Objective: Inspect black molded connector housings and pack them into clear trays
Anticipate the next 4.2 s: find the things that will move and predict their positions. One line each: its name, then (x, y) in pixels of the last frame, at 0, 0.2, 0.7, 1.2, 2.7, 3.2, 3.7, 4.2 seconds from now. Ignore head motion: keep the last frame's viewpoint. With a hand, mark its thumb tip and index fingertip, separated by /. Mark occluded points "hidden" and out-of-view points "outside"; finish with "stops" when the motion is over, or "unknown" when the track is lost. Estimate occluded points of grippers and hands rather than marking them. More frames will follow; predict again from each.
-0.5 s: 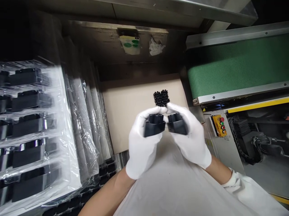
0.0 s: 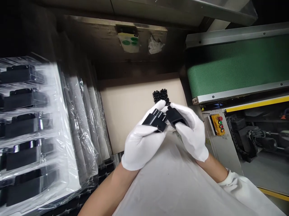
black connector housing: (155, 121) (153, 117) (148, 110) (150, 102) (159, 98) (160, 102) (148, 92) (150, 90)
black connector housing: (176, 117) (189, 111) (189, 124) (189, 139) (178, 92) (173, 98) (169, 87) (156, 89)
left hand: (157, 122)/(162, 103) (153, 114)/(162, 101) (149, 106)/(158, 96) (149, 101)/(156, 92) (164, 102)/(158, 84) (162, 105)/(165, 95) (156, 91)/(152, 90) (149, 94)/(149, 94)
right hand: (172, 121)/(170, 105) (188, 114)/(179, 100) unknown

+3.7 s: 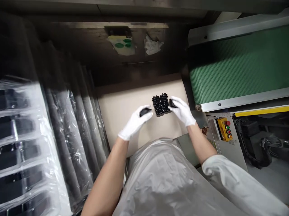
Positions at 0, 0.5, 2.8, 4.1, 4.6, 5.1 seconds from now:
black connector housing: (145, 112) (150, 104) hidden hidden hidden hidden
black connector housing: (173, 104) (158, 103) hidden hidden hidden hidden
black connector housing: hidden hidden (210, 65) (206, 57) (211, 68) (237, 100)
black connector housing: hidden hidden (217, 78) (218, 78) (251, 80) (212, 121)
left hand: (154, 113)/(151, 107) (149, 110)/(149, 108) (145, 77)/(145, 80) (208, 66)/(209, 64) (212, 75)/(213, 72) (249, 104)/(245, 100)
right hand: (172, 101)/(171, 97) (159, 103)/(154, 98) (152, 85)/(152, 88) (211, 72)/(214, 71) (237, 71)/(235, 74) (210, 116)/(207, 119)

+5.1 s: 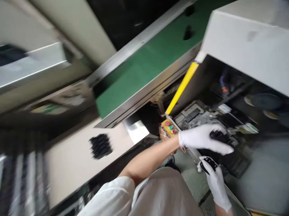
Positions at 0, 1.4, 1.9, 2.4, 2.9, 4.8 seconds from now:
black connector housing: (220, 137) (133, 162) stops
black connector housing: (209, 165) (145, 153) stops
black connector housing: hidden (176, 166) (158, 178) (147, 161) (179, 138) hidden
black connector housing: hidden (184, 162) (176, 170) (180, 193) (194, 161) hidden
left hand: (232, 153)/(226, 142) (180, 174)/(176, 166) (163, 177)/(161, 173) (148, 178)/(147, 175) (182, 149)/(179, 143) (181, 131)/(181, 132)
right hand: (202, 159)/(201, 164) (190, 169)/(185, 161) (172, 176)/(174, 169) (159, 188)/(161, 192) (185, 151)/(187, 155) (226, 113)/(230, 117)

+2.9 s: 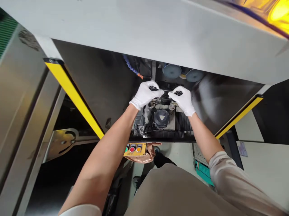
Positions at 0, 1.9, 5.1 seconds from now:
left hand: (164, 93)/(158, 93) (151, 91)/(153, 94) (114, 57)/(118, 63)
right hand: (168, 94)/(172, 95) (167, 47)/(172, 51) (85, 51)/(101, 54)

